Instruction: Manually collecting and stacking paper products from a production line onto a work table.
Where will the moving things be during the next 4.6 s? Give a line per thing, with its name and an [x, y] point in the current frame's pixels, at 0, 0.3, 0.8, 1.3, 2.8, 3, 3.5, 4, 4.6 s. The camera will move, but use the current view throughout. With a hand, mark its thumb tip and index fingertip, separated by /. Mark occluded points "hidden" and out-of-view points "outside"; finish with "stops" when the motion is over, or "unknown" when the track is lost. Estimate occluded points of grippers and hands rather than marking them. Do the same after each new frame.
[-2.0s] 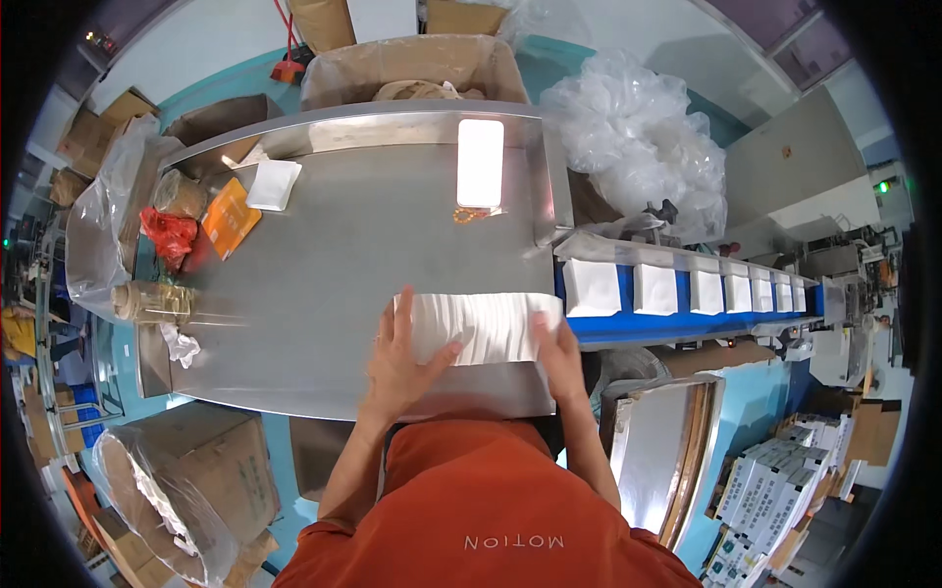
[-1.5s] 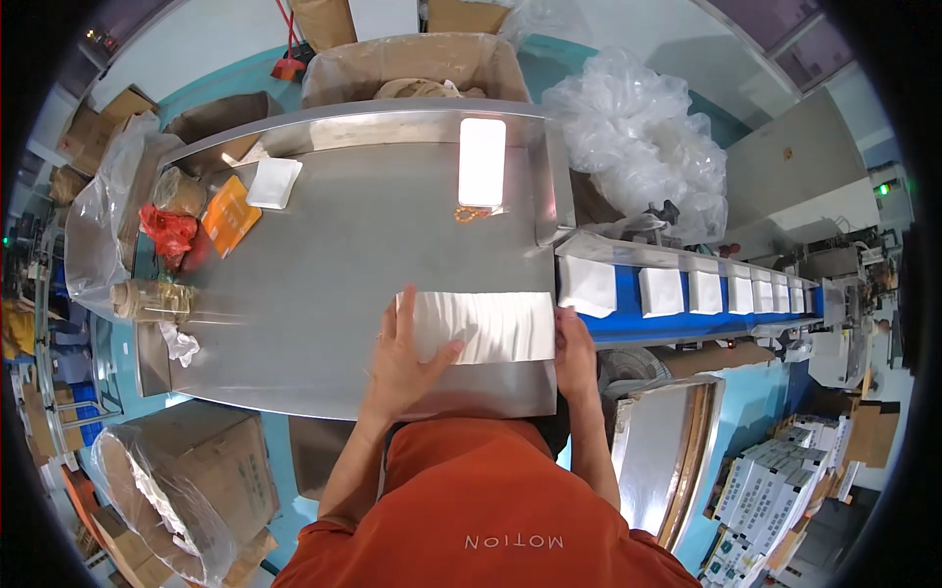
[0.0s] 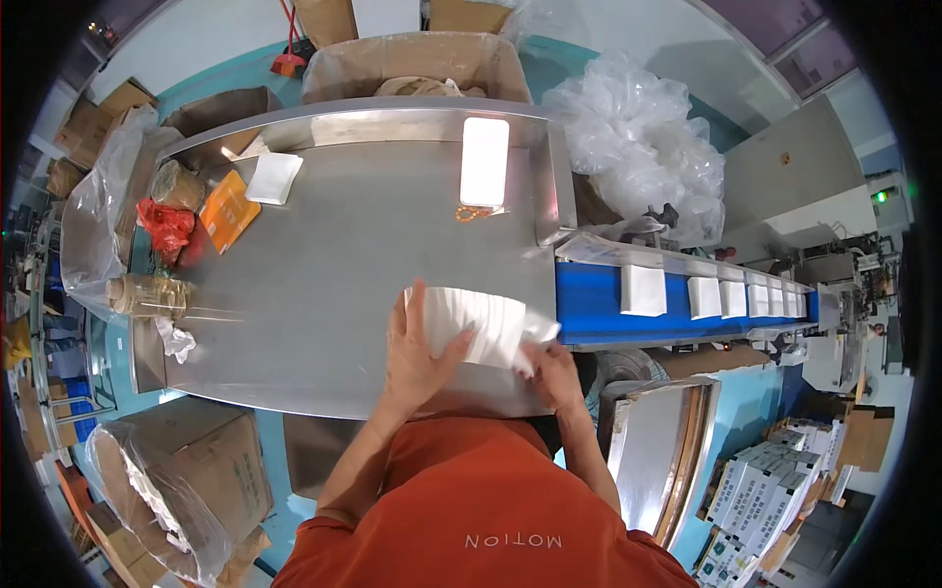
row of folded white napkins: [471, 325] [482, 330] [493, 331] [493, 322] [482, 312] [486, 314] [499, 317] stops
small white napkin bundle: [537, 332] [766, 300] [766, 300] [766, 300] [766, 300] [766, 300] hidden hidden hidden
small white napkin bundle: hidden hidden hidden hidden [520, 322] [527, 320] [584, 288] stops
left hand: [467, 338]/[417, 280] [487, 347]/[442, 286] [498, 351]/[458, 287] [485, 337]/[437, 284] [494, 338]/[460, 276] [496, 338]/[463, 277] [502, 342]/[471, 280] [506, 340]/[463, 284] [510, 343]/[471, 290]
right hand: [539, 334]/[531, 330] [523, 321]/[520, 310] [528, 319]/[525, 312] [529, 317]/[521, 308] [521, 325]/[498, 332] [514, 316]/[509, 319] [541, 316]/[530, 318] [551, 316]/[535, 317] [557, 325]/[547, 322]

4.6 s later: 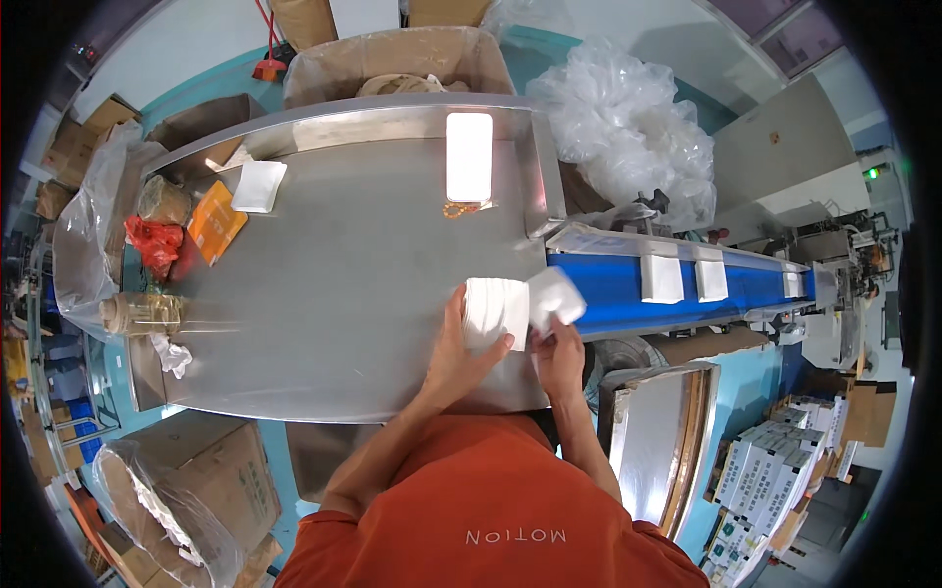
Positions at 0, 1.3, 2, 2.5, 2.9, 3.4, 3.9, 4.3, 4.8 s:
row of folded white napkins: [496, 313] [514, 332] hidden hidden hidden hidden hidden hidden hidden
tape-wrapped cylindrical weight: hidden hidden hidden [636, 575] [636, 575] [620, 582] [609, 587] stops
small white napkin bundle: [555, 298] [716, 282] [716, 282] hidden hidden hidden hidden hidden hidden
left hand: [506, 338]/[463, 287] [521, 363]/[502, 316] [489, 366]/[489, 338] [635, 474]/[639, 457] [612, 577]/[637, 572] [604, 583]/[631, 562] [619, 584]/[641, 561] [621, 582]/[636, 560] [620, 584]/[634, 564]
right hand: [552, 317]/[542, 315] [529, 326]/[517, 329] [533, 362]/[503, 360] outside outside outside outside stops

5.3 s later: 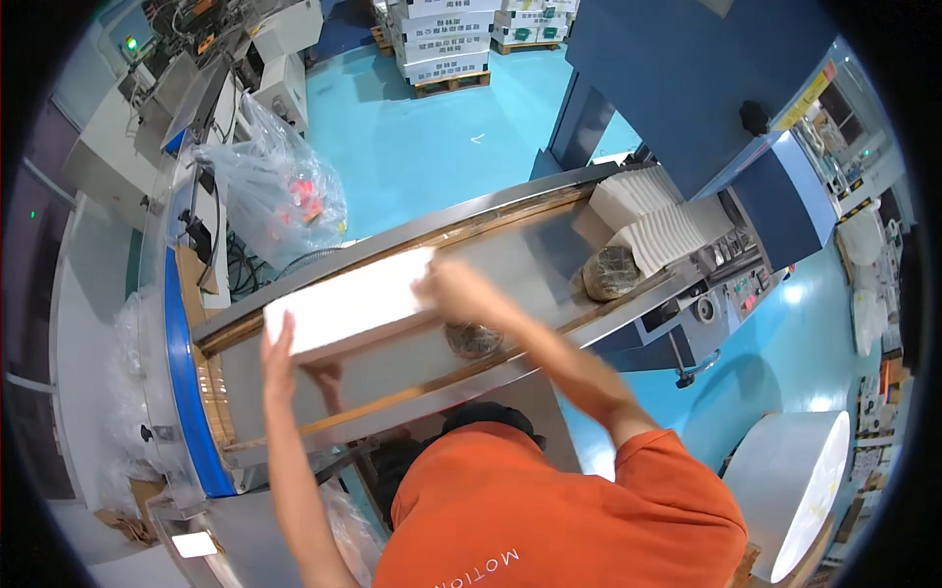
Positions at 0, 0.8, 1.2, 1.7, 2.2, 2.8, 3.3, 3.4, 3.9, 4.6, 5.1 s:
row of folded white napkins: [353, 303] [388, 307] [228, 512] outside [262, 574] [251, 574] [251, 567] [250, 566] stops
small white napkin bundle: hidden hidden hidden hidden [228, 493] [142, 408] stops
small white napkin bundle: hidden hidden hidden hidden hidden [208, 504] [162, 462] stops
small white napkin bundle: hidden hidden hidden hidden hidden hidden [231, 495] [228, 494] [118, 362] stops
small white napkin bundle: hidden hidden hidden hidden hidden hidden hidden hidden hidden [203, 528] [153, 472]
left hand: [286, 313]/[287, 305] [359, 320]/[336, 314] [225, 531]/[231, 523] outside outside outside outside outside stops
right hand: [426, 292]/[440, 289] [461, 275]/[458, 247] [263, 463]/[234, 415] [236, 520]/[247, 510] [242, 485]/[249, 480] [237, 478]/[246, 478] [244, 488]/[256, 488] [244, 489]/[255, 487] [227, 492]/[239, 484] [237, 489]/[248, 490] [231, 504]/[243, 499]

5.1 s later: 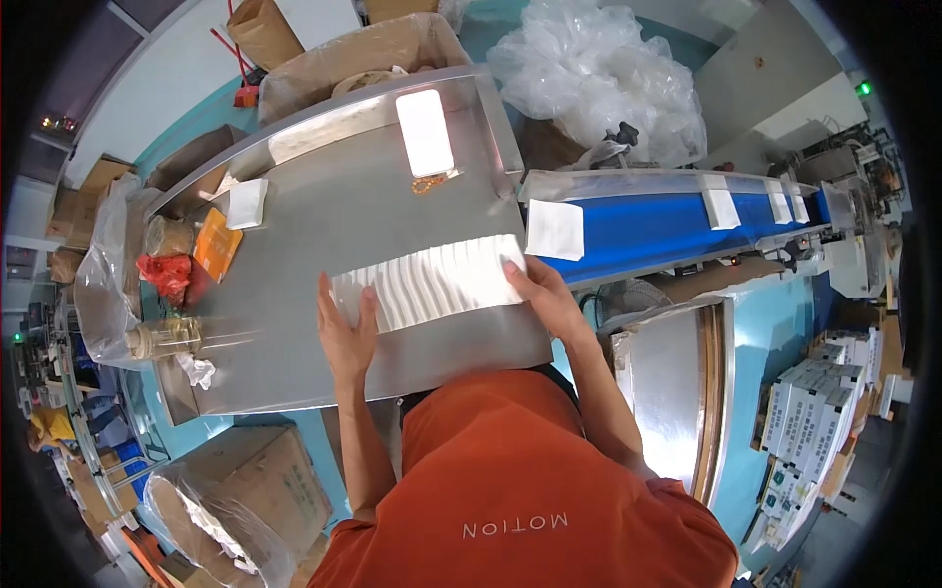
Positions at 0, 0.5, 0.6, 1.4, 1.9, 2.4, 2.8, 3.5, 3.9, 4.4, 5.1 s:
row of folded white napkins: [431, 282] [431, 283] [432, 284] [431, 283] [434, 281] [436, 285] [442, 283] [443, 282] [447, 279] [453, 280] [458, 279]
small white napkin bundle: hidden hidden hidden [521, 261] [514, 247] [509, 264] [717, 191] stops
small white napkin bundle: hidden hidden hidden hidden hidden hidden hidden [525, 274] [724, 205] stops
right hand: [517, 261]/[507, 261] [504, 252]/[502, 263] [507, 248]/[500, 268] [504, 263]/[497, 268] [516, 255]/[511, 264] [530, 269]/[517, 276] [514, 268]/[509, 270] [520, 293]/[513, 288] [522, 271]/[510, 276] [516, 268]/[512, 269] [512, 263]/[512, 262]

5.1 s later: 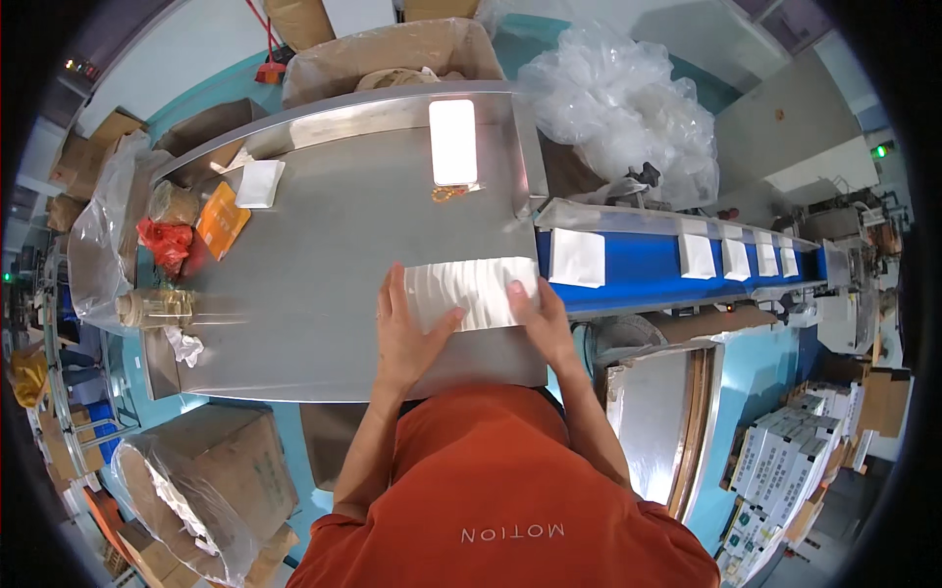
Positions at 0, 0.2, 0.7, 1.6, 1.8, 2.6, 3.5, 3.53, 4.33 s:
row of folded white napkins: [469, 294] [459, 297] [478, 293] [467, 300] [480, 300] [476, 299] [490, 298] [495, 298] [485, 298]
small white napkin bundle: hidden [531, 297] [564, 262] [683, 258] [683, 258] [683, 258] hidden hidden hidden
small white napkin bundle: hidden hidden hidden [531, 304] [760, 262] [760, 262] [760, 262] [760, 262] hidden
small white napkin bundle: hidden hidden hidden hidden hidden hidden [554, 270] [566, 263] [679, 259]
left hand: [457, 314]/[394, 265] [453, 308]/[388, 264] [465, 312]/[405, 263] [473, 312]/[414, 262] [483, 319]/[427, 264] [494, 323]/[440, 264] [502, 324]/[444, 265] stops
right hand: [525, 285]/[523, 284] [525, 300]/[513, 306] [551, 284]/[538, 293] [529, 305]/[518, 307] [544, 289]/[535, 287] [520, 302]/[506, 307] [537, 298]/[527, 294] [540, 293]/[528, 292] [543, 299]/[532, 302]

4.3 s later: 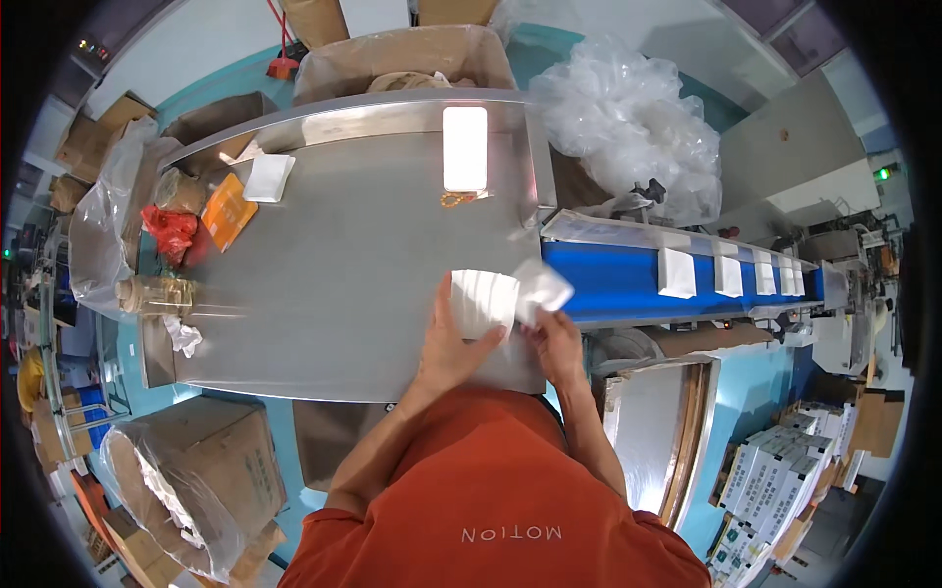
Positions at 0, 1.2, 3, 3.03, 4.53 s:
small white napkin bundle: [542, 290] [706, 268] hidden hidden hidden
left hand: [499, 329]/[443, 276] [507, 335]/[478, 284] [609, 379]/[619, 361] [613, 402]/[624, 385] outside
right hand: [539, 307]/[528, 309] [517, 316]/[501, 327] [541, 486]/[537, 474] [548, 497]/[545, 484] outside

